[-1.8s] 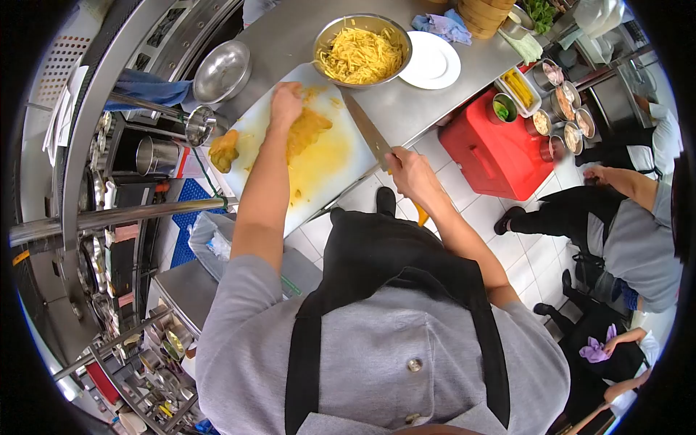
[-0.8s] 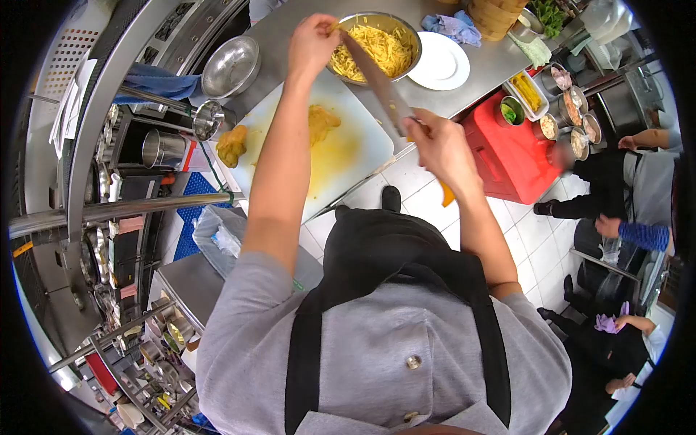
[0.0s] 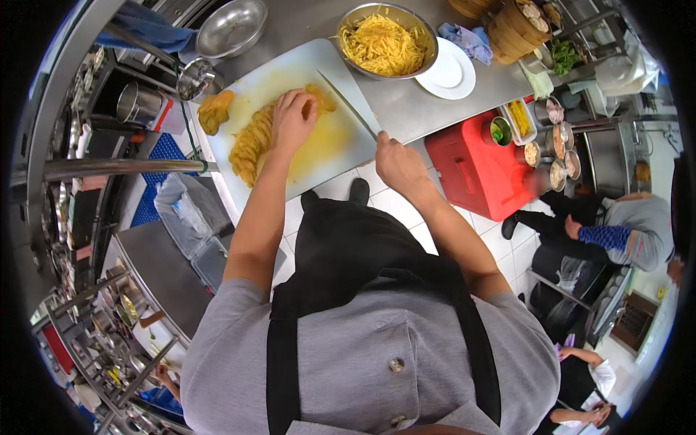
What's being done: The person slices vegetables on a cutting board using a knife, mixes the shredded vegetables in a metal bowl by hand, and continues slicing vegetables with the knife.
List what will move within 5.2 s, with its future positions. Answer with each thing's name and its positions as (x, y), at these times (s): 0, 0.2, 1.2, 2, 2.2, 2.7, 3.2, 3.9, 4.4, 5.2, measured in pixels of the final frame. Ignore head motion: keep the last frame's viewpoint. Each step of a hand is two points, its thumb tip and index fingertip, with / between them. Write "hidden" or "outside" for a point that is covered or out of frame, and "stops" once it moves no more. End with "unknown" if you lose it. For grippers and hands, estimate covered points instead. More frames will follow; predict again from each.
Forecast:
chef's knife with orange handle: (363, 122) (354, 116) (350, 120) (327, 97) (348, 120) (325, 98) (350, 122) (340, 114) (336, 112) (344, 121)
right hand: (385, 154)/(387, 143) (374, 143)/(375, 133) (371, 145)/(373, 137) (345, 118)/(348, 113) (370, 145)/(373, 137) (345, 121)/(347, 116) (373, 146)/(374, 140) (362, 139)/(363, 133) (357, 135)/(359, 129) (365, 144)/(368, 138)

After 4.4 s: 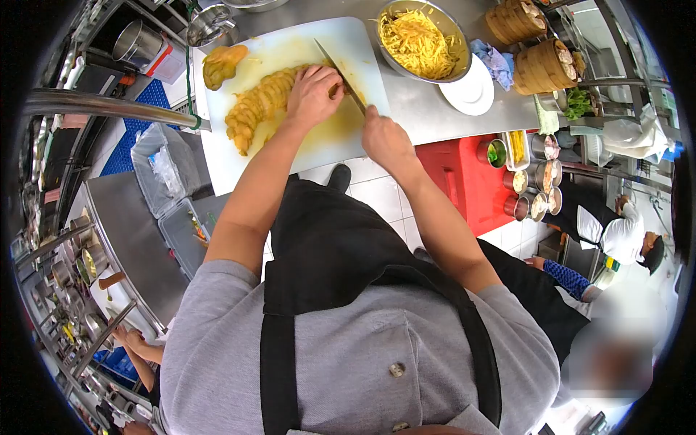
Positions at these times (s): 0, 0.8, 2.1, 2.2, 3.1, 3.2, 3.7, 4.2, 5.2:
chef's knife with orange handle: (356, 97) (362, 109) (344, 85) (356, 103) (357, 111) (360, 115) (337, 78) (355, 114) (357, 89)
left hand: (338, 87)/(338, 81) (337, 86)/(336, 83) (333, 85)/(332, 81) (332, 85)/(331, 81) (330, 84)/(329, 81) (332, 85)/(331, 81) (331, 85)/(330, 81) (329, 85)/(328, 80) (325, 83)/(324, 79)
right hand: (372, 126)/(374, 121) (379, 138)/(381, 132) (360, 114)/(362, 110) (370, 133)/(372, 126) (371, 139)/(373, 132) (374, 146)/(376, 138) (348, 104)/(352, 100) (372, 148)/(373, 140) (363, 115)/(368, 111)

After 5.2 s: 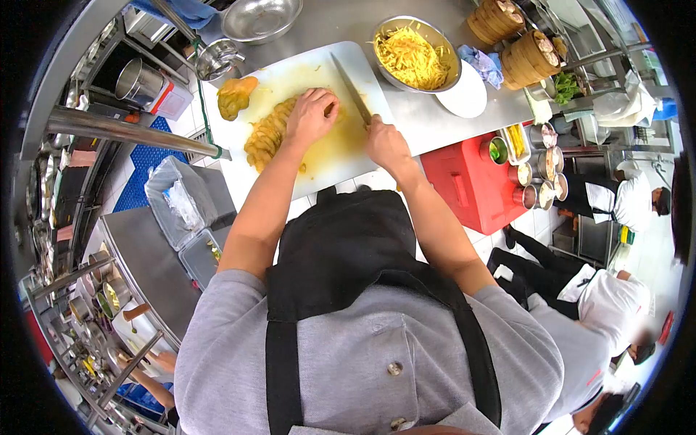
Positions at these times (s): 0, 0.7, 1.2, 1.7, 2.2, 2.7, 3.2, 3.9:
chef's knife with orange handle: (363, 108) (355, 110) (354, 116) (354, 116) (350, 116) (353, 120) (339, 100) (339, 102)
right hand: (372, 130)/(376, 127) (368, 135)/(369, 134) (365, 138)/(366, 138) (369, 141)/(370, 136) (365, 140)/(368, 137) (368, 143)/(370, 139) (352, 121)/(355, 118) (353, 125)/(356, 124)

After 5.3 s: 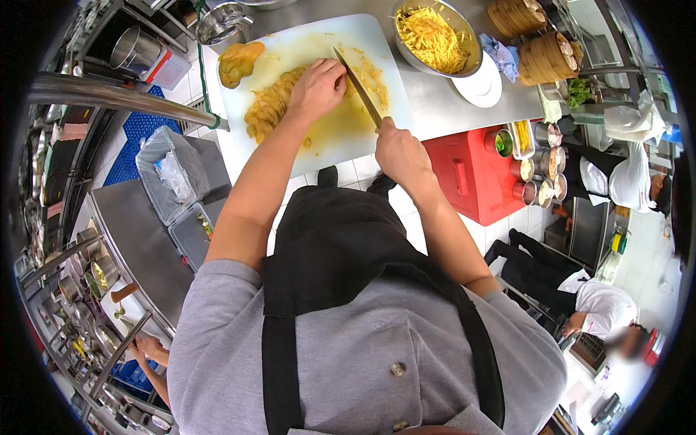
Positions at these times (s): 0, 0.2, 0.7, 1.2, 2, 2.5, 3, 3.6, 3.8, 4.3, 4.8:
chef's knife with orange handle: (371, 109) (357, 87) (361, 93) (349, 73) (348, 74) (364, 106) (354, 86) (344, 72) (351, 87) (343, 73) (355, 88)
right hand: (386, 135)/(388, 132) (370, 114)/(373, 111) (376, 120)/(378, 116) (359, 97)/(364, 93) (359, 97)/(363, 94) (379, 135)/(381, 132) (366, 108)/(370, 106) (356, 94)/(359, 90) (365, 109)/(368, 106) (353, 96)/(357, 90) (361, 110)/(366, 110)

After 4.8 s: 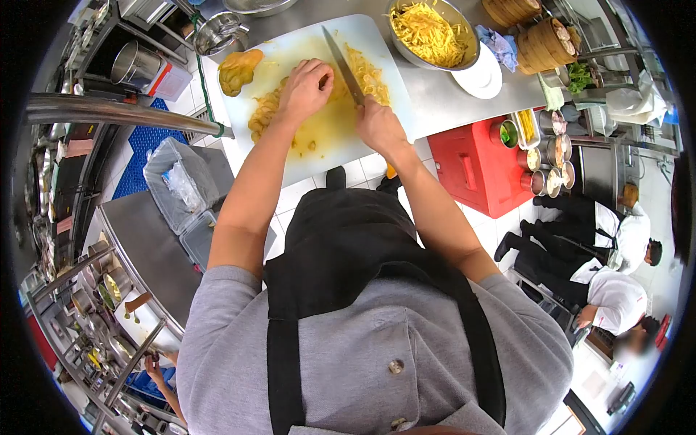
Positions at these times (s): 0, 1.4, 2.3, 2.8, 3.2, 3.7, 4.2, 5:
chef's knife with orange handle: (355, 88) (349, 88) (349, 90) (340, 81) (366, 84) (391, 106) (428, 123) (414, 131)
pile of yellow vegetable shreds: (369, 76) (369, 76) (369, 76) (369, 76) (369, 76) (377, 78) (379, 80) (392, 95)
left hand: (329, 79)/(328, 75) (331, 80)/(331, 74) (330, 80)/(330, 74) (331, 80)/(329, 75) (329, 72)/(331, 62) (384, 100)/(392, 90) (352, 35)/(345, 24) (383, 69)/(366, 54)
right hand: (363, 109)/(368, 109) (365, 112)/(366, 108) (366, 116)/(368, 112) (352, 103)/(356, 99) (379, 104)/(386, 103) (398, 129)/(415, 115) (435, 158)/(441, 139) (418, 156)/(423, 141)

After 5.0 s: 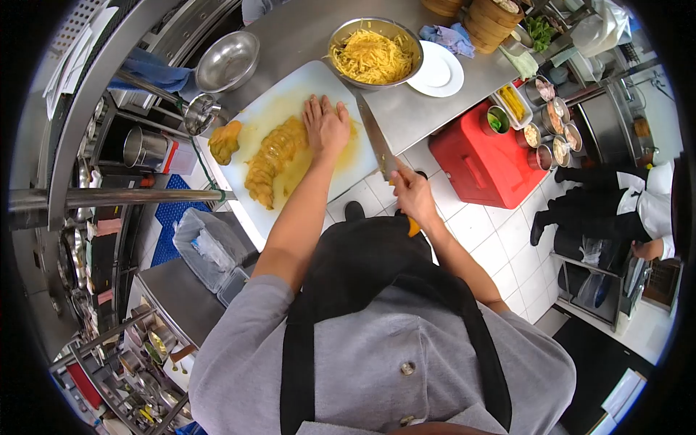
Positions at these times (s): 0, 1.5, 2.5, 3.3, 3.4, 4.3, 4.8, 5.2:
chef's knife with orange handle: (383, 152) (435, 123) (475, 91) (476, 121) (448, 130) (319, 139) stops
left hand: (341, 105)/(323, 96) (319, 20)/(325, 17) (357, 39)/(354, 32) (309, 19)/(310, 13) (289, 38)/(292, 27) (289, 130)/(288, 126) stops
right hand: (392, 174)/(395, 158) (445, 150)/(439, 139) (501, 86)/(476, 98) (479, 130)/(472, 142) (452, 149)/(452, 156) (338, 159)/(341, 151) stops

